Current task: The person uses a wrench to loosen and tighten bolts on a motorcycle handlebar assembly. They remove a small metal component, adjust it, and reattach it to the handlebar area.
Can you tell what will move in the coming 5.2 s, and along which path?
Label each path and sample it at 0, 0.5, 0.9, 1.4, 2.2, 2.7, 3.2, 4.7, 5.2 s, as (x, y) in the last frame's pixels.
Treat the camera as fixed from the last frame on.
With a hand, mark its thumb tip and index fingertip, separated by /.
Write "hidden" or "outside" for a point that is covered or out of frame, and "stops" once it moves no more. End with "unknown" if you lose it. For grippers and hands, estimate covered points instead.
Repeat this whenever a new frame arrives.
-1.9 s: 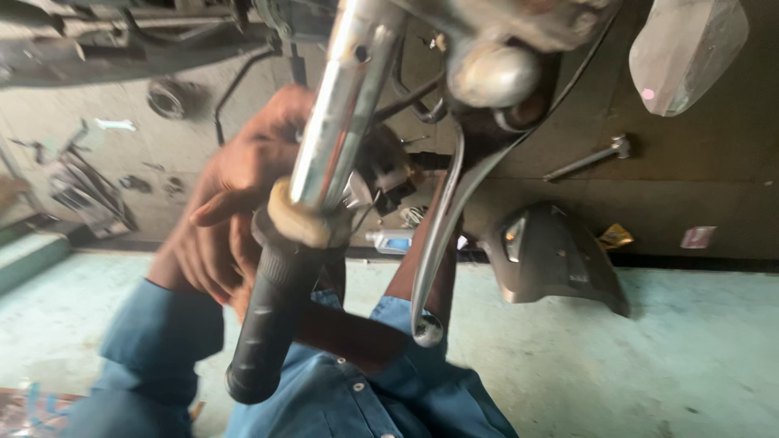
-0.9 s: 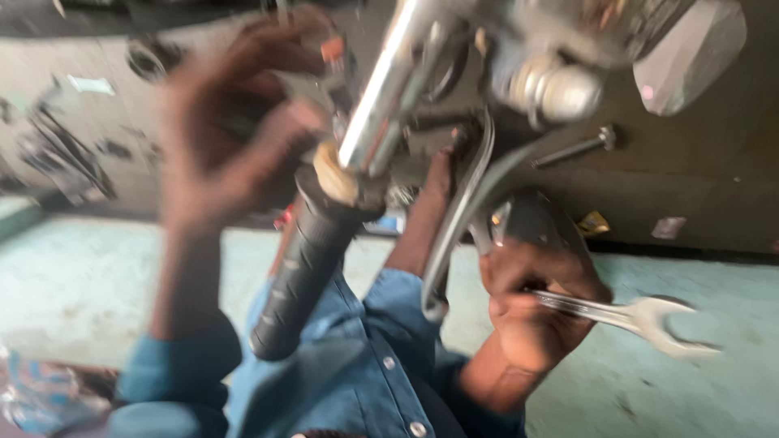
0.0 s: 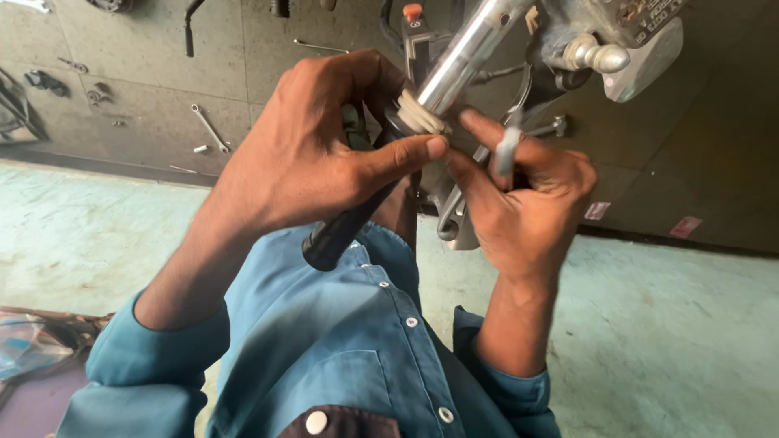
silver open-ended wrench: (504, 164) (463, 146) (468, 150) (506, 154) (494, 208) (533, 174) (530, 173) (515, 257) (523, 183)
black handlebar switch housing with cable: (420, 46) (420, 46) (420, 46) (420, 46) (420, 46) (420, 46) (420, 46) (445, 113) (450, 143)
dirty cloth rag: (354, 128) (319, 178) (333, 162) (359, 117) (341, 93) (329, 78) (336, 84) (413, 155) (432, 213)
left hand: (437, 142)/(404, 107) (392, 117)/(412, 121) (407, 128)/(402, 135) (422, 124)/(404, 106) (430, 138)/(407, 80) (438, 139)/(429, 42) (445, 137)/(435, 69) (437, 151)/(447, 106) (425, 149)/(446, 151)
right hand: (448, 146)/(470, 138) (438, 123)/(447, 120) (477, 138)/(458, 120) (454, 134)/(463, 126) (461, 151)/(469, 137) (461, 122)/(477, 118) (484, 114)/(481, 120) (459, 218)/(480, 203) (499, 169)/(491, 158)

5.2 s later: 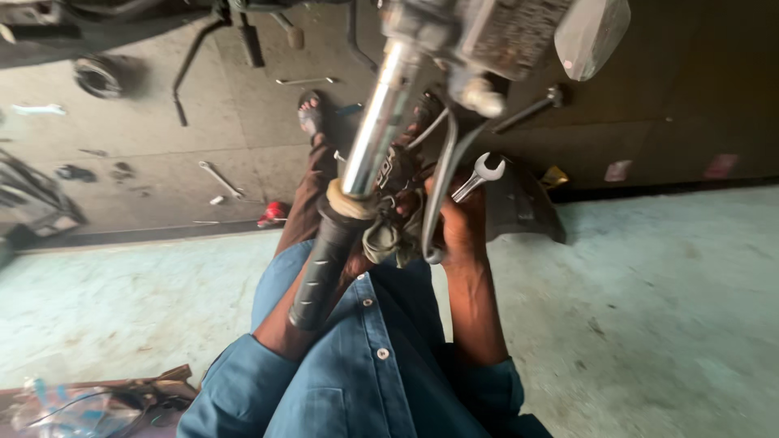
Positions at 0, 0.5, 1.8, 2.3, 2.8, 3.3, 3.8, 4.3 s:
silver open-ended wrench: (463, 192) (600, 181) (632, 142) (728, 108) (749, 35) (758, 48) outside outside
black handlebar switch housing with cable: (392, 170) (540, 183) (539, 151) (623, 133) (656, 103) (639, 94) (689, 106) outside
dirty cloth rag: (392, 237) (462, 166) hidden hidden hidden (574, 177) (714, 177) (703, 78)
left hand: (370, 182)/(392, 177) (554, 199)/(555, 157) (585, 150)/(554, 142) (670, 113)/(646, 106) (693, 97)/(661, 88) (681, 83)/(628, 88) (745, 92)/(725, 58) outside
right hand: (436, 185)/(430, 176) (562, 171)/(564, 167) (619, 145)/(606, 128) (722, 123)/(702, 104) (736, 84)/(708, 75) (732, 54)/(692, 59) outside outside

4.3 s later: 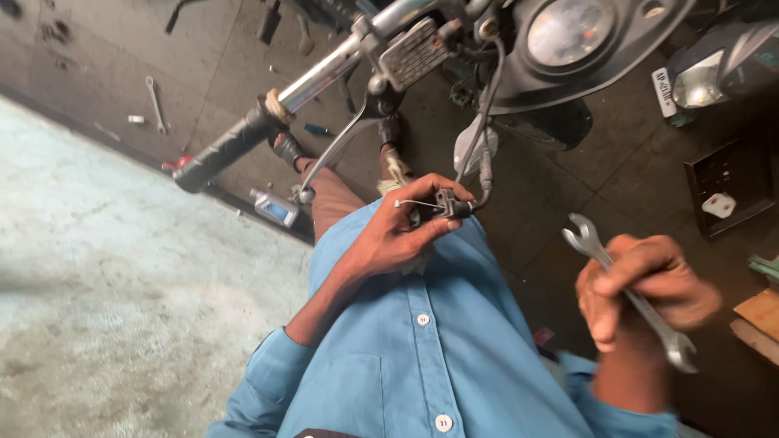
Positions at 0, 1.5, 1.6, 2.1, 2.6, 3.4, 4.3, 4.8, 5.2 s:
silver open-ended wrench: (631, 292) (583, 254) (609, 248) (581, 226) (587, 202) (557, 237) (626, 216) (551, 139) (546, 108)
black handlebar switch housing with cable: (443, 207) (472, 223) (478, 223) (481, 208) (480, 203) (474, 193) (460, 178) (470, 187) (476, 181)
dirty cloth rag: (399, 183) (396, 143) (397, 142) (394, 152) (395, 153) (392, 169) (406, 206) (389, 161) (389, 157)
left hand: (458, 225)/(468, 198) (469, 228)/(484, 200) (464, 232)/(489, 196) (468, 222)/(487, 187) (471, 224)/(493, 187) (484, 211)/(487, 175) (469, 180)/(470, 162) (475, 200)/(489, 178) (475, 203)/(489, 177)
right hand: (640, 282)/(604, 276) (530, 244)/(550, 230) (551, 238)/(566, 229) (526, 212)/(547, 207) (526, 194)/(538, 201) (509, 199)/(524, 208) (635, 177)/(582, 184) (534, 88)/(511, 154) (523, 64)/(512, 137)

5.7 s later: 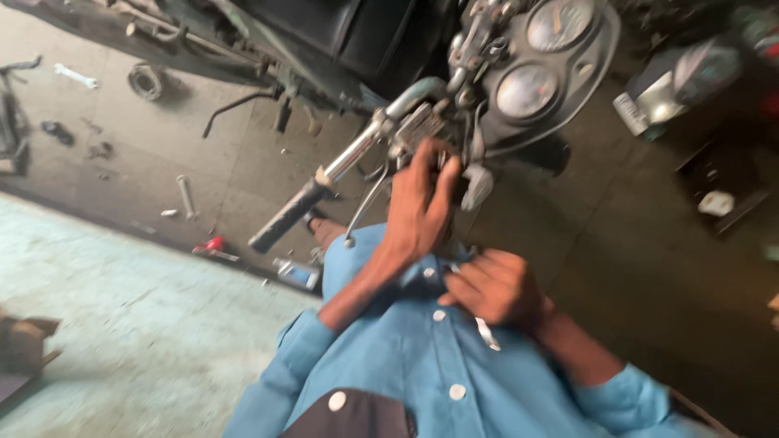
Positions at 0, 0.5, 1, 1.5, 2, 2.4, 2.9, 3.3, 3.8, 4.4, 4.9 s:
silver open-ended wrench: (475, 310) (526, 163) (504, 139) (494, 149) (475, 234) (580, 143) (460, 173) (452, 188) (453, 209) (506, 199) (516, 205)
black handlebar switch housing with cable: (441, 164) (444, 193) (453, 202) (454, 200) (426, 188) (422, 202) (430, 179) (416, 188) (414, 207) (451, 208) (460, 205)
dirty cloth rag: (396, 201) (391, 200) (393, 200) (390, 198) (377, 219) (399, 236) (408, 249) (413, 258) (421, 268) (372, 195) (387, 206)
left hand: (451, 170)/(449, 168) (451, 196)/(448, 181) (459, 206)/(457, 190) (460, 207)/(460, 193) (443, 188)/(436, 185) (434, 200)/(432, 196) (442, 188)/(428, 167) (431, 198)/(423, 182) (417, 195)/(418, 199) (472, 217)/(458, 184) (486, 206)/(462, 179)
right hand: (445, 295)/(458, 277) (527, 129)/(506, 172) (487, 101)/(479, 160) (481, 117)/(478, 168) (452, 231)/(467, 223) (572, 129)/(546, 168) (453, 195)/(447, 181) (452, 204)/(448, 194) (441, 204)/(435, 192) (480, 205)/(478, 193) (498, 196)/(491, 188)

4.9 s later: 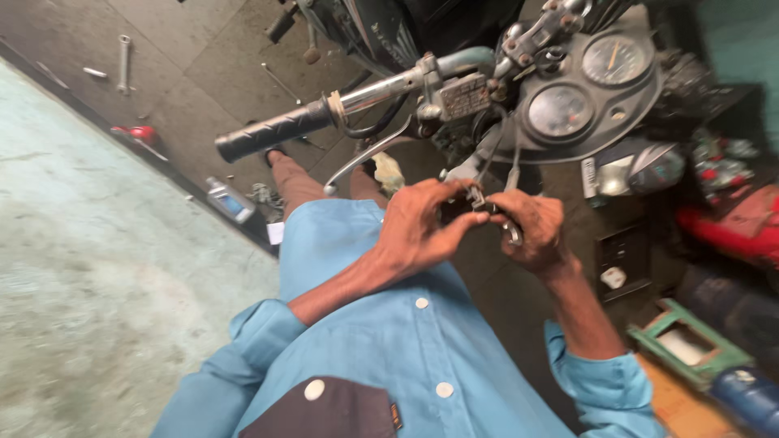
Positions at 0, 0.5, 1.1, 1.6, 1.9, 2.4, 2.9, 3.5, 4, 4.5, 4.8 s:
silver open-ended wrench: (511, 229) (646, 251) (598, 279) (576, 299) (553, 320) (499, 318) (519, 289) (511, 288) (504, 280) (492, 200) (443, 199)
black handlebar switch housing with cable: (463, 206) (535, 236) (541, 241) (541, 244) (504, 261) (484, 272) (510, 276) (515, 267) (464, 225) (417, 168) (393, 173)
dirty cloth rag: (388, 173) (449, 161) (446, 161) (456, 166) (443, 171) (487, 159) (508, 182) (512, 171) (516, 160) (406, 212) hidden
left hand: (488, 218)/(477, 181) (532, 249)/(558, 207) (535, 257)/(565, 217) (528, 261)/(566, 220) (526, 226)/(540, 231) (495, 256)/(520, 240) (515, 249)/(523, 254) (530, 244)/(545, 243) (478, 210)/(503, 181) (439, 178)/(431, 151) (413, 181)/(404, 150)
right hand: (497, 213)/(496, 202) (565, 229)/(584, 203) (573, 240)/(566, 223) (567, 249)/(560, 240) (534, 280)/(537, 275) (503, 301)/(507, 291) (502, 254)/(516, 270) (507, 246)/(520, 271) (488, 244)/(492, 228) (449, 184)/(466, 154) (423, 192)/(417, 175)

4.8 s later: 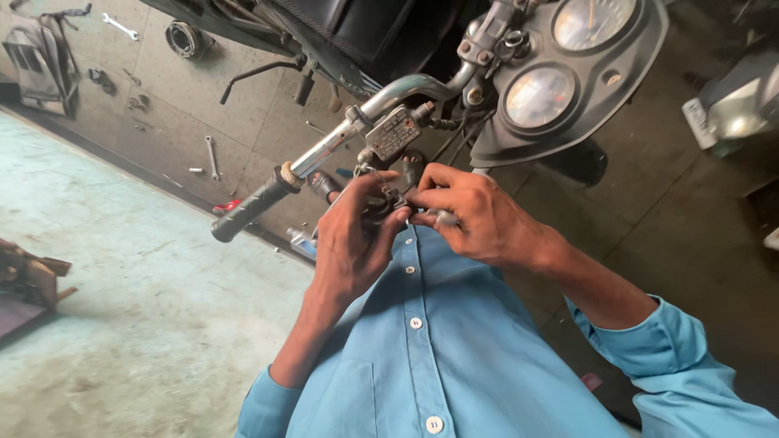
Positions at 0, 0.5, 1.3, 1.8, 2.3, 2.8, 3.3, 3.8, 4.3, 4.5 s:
silver open-ended wrench: (446, 218) (433, 182) (406, 200) (496, 165) (459, 175) (459, 176) (432, 274) (523, 224) (533, 289) (518, 259)
black handlebar switch housing with cable: (383, 209) (373, 205) (369, 204) (403, 224) (413, 234) (421, 233) (398, 213) (423, 227) (430, 234) (451, 236)
dirty cloth rag: hidden hidden hidden (410, 270) (369, 225) (373, 222) (372, 217) (372, 212) (373, 224) (379, 207)
left hand: (406, 210)/(388, 182) (389, 204)/(370, 201) (379, 191)/(364, 195) (410, 221)/(413, 203) (430, 229)/(423, 213) (434, 228)/(429, 212) (401, 199)/(405, 191) (438, 227)/(436, 208) (453, 241)/(454, 219) (472, 244)/(470, 223)
right hand: (423, 217)/(409, 202) (405, 211)/(391, 200) (400, 197)/(386, 189) (540, 93)/(515, 106) (476, 116)/(457, 108) (462, 121)/(441, 116) (419, 319)/(420, 302) (549, 183)/(540, 164) (524, 260)/(530, 217) (506, 258)/(517, 232)

